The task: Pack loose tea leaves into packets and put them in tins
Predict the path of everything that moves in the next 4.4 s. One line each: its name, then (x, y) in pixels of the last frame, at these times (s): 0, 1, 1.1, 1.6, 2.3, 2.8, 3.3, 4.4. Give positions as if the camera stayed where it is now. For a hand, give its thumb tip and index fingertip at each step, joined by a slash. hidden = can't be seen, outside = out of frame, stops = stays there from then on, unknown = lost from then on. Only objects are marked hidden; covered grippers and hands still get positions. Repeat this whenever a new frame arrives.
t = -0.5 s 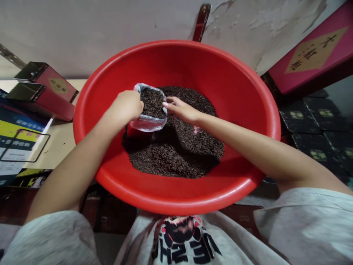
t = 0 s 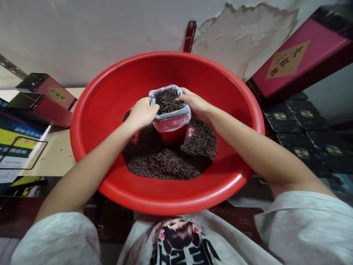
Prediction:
clear plastic tea bag: (170, 109) (174, 110) (172, 108) (171, 100) (167, 100) (171, 110) (171, 113) (177, 116)
left hand: (154, 108)/(156, 112) (164, 108)/(162, 105) (159, 102)/(159, 100) (145, 87)/(138, 95) (183, 122)/(149, 72) (176, 113)/(166, 85) (168, 113)/(164, 111) (181, 128)/(183, 123)
right hand: (174, 99)/(171, 89) (182, 85)/(186, 80) (183, 87)/(188, 84) (191, 78)/(188, 71) (167, 99)/(164, 93) (168, 114)/(171, 113) (175, 115)/(175, 108) (173, 106)/(183, 97)

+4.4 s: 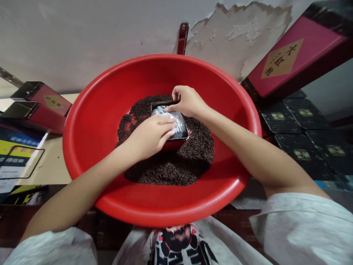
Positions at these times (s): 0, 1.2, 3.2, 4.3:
clear plastic tea bag: (171, 121) (175, 118) (180, 101) (162, 111)
left hand: (174, 135)/(177, 129) (180, 127)/(177, 112) (167, 145)/(156, 89) (163, 132)/(185, 103)
right hand: (167, 111)/(176, 102) (179, 112)/(183, 105) (189, 111)/(174, 92) (164, 106)/(157, 108)

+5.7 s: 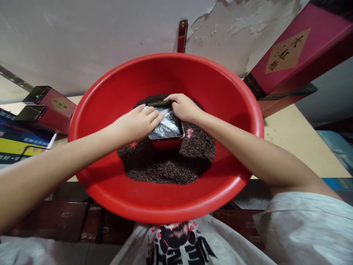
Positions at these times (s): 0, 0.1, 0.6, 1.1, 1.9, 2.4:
clear plastic tea bag: (166, 125) (167, 125) (162, 126) (166, 122) (167, 124) (160, 119)
left hand: (152, 122)/(165, 118) (150, 121)/(156, 121) (163, 116)/(164, 118) (171, 104)/(169, 107) (172, 141)/(164, 119) (172, 142)/(165, 124)

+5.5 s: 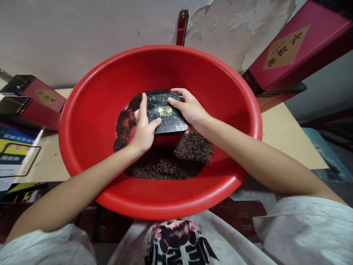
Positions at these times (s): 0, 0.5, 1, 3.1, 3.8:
black tin lid with gold print: (165, 113) (167, 115) (168, 117) (152, 128) (143, 130)
left hand: (160, 120)/(150, 95) (155, 95)/(151, 93) (158, 93)/(165, 98) (162, 98)/(162, 103) (165, 114)/(159, 100)
right hand: (167, 99)/(169, 93) (169, 89)/(170, 98) (172, 90)/(172, 100) (170, 124)/(162, 105) (157, 145)/(148, 107)

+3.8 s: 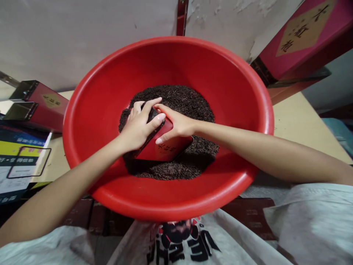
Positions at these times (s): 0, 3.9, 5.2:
red tea tin: (34, 117) (34, 117) (11, 124)
left hand: (164, 114)/(159, 98) (74, 124)/(71, 123) (43, 132)/(36, 128)
right hand: (158, 146)/(147, 107) (172, 156)/(171, 151) (169, 148)/(170, 143)

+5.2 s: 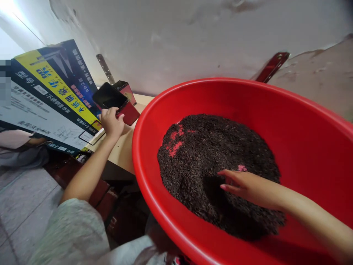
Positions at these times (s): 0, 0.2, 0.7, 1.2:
red tea tin: (116, 105) (107, 91) (172, 112) (271, 228)
left hand: (123, 116)/(121, 111) (120, 110)/(117, 106) (192, 155)/(197, 153) unknown
right hand: (221, 182)/(217, 175) (214, 174)/(211, 160) (165, 151)/(225, 105) (259, 232)/(329, 181)

